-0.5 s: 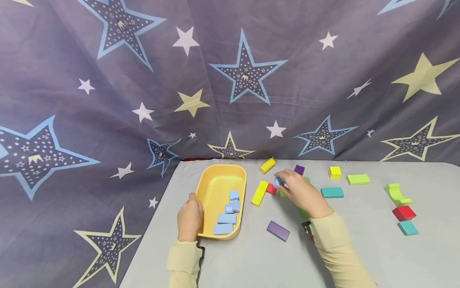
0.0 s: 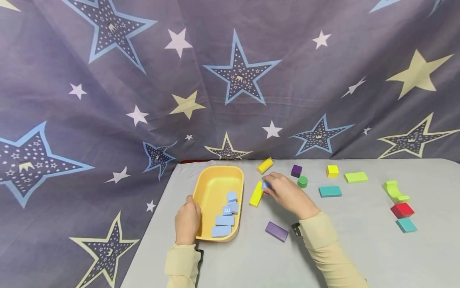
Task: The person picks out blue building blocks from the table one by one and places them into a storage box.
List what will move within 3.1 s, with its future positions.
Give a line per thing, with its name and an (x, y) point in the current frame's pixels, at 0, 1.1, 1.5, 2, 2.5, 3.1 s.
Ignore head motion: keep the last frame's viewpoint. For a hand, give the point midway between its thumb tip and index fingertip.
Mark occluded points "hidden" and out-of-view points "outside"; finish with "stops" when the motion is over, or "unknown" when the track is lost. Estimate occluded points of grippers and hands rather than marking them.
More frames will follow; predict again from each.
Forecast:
small light blue block: (265, 185) (247, 189) (241, 190) (232, 197) (229, 201) (228, 205)
right hand: (257, 184) (239, 189) (232, 191) (224, 197) (222, 201) (221, 205)

